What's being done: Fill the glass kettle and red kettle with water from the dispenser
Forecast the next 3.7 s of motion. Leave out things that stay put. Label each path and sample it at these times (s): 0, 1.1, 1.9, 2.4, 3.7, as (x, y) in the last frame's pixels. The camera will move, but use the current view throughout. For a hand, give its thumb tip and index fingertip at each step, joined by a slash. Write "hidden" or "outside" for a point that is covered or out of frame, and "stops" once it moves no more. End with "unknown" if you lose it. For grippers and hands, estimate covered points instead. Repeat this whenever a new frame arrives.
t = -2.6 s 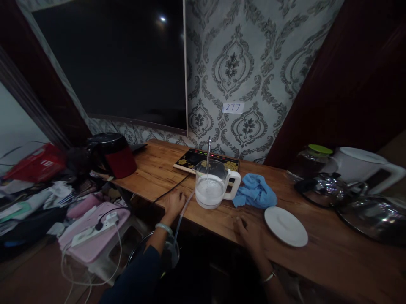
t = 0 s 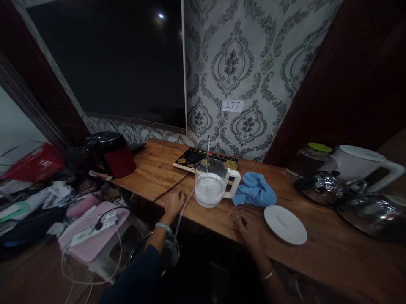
right hand: (237, 215)/(235, 221) (237, 215)/(234, 222) (237, 215)/(236, 222) (238, 216)/(236, 223) (245, 195)/(246, 184)

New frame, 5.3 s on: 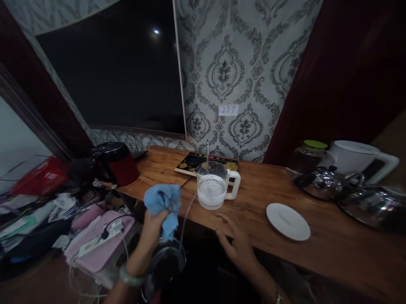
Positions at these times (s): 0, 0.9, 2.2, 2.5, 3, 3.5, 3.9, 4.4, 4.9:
blue cloth: (163, 203) (165, 184) (165, 183) (165, 183) (164, 182) (165, 183) (165, 183) (159, 187) (159, 187)
left hand: (169, 209)/(168, 203) (166, 185)/(162, 182) (167, 184)/(163, 178) (167, 184)/(163, 178) (166, 184)/(163, 178) (166, 183)/(163, 178) (166, 184)/(163, 178) (179, 196)/(182, 200) (233, 217)/(236, 220)
right hand: (219, 230)/(215, 215) (255, 225)/(250, 229) (255, 227)/(251, 232) (255, 226)/(251, 232) (254, 226)/(252, 232) (254, 226)/(251, 232) (254, 226)/(250, 231) (251, 223)/(246, 226) (249, 217)/(244, 218)

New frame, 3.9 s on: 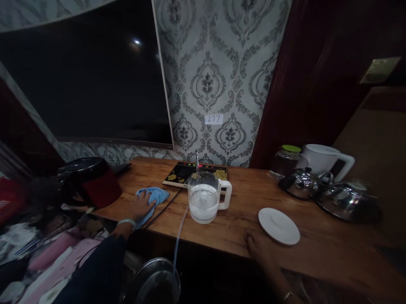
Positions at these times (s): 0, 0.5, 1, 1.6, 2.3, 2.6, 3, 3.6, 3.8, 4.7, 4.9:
blue cloth: (153, 198) (147, 205) stops
round white kettle lid: (278, 225) (278, 225) (278, 225) (278, 225) (278, 225) (278, 225) (278, 225) (278, 225) (278, 225) (270, 228) (259, 233)
left hand: (154, 200)/(151, 193) (171, 214)/(174, 217) (229, 230)/(232, 232) (228, 233)/(229, 237) stops
right hand: (250, 237)/(247, 243) (246, 234)/(242, 238) (244, 228)/(239, 228) (242, 231)/(241, 238) (242, 231)/(241, 240) (241, 231)/(240, 238) (225, 238)/(218, 230) (225, 259)/(208, 247) (238, 244)/(227, 231) (267, 223)/(263, 217) (257, 228)/(252, 221)

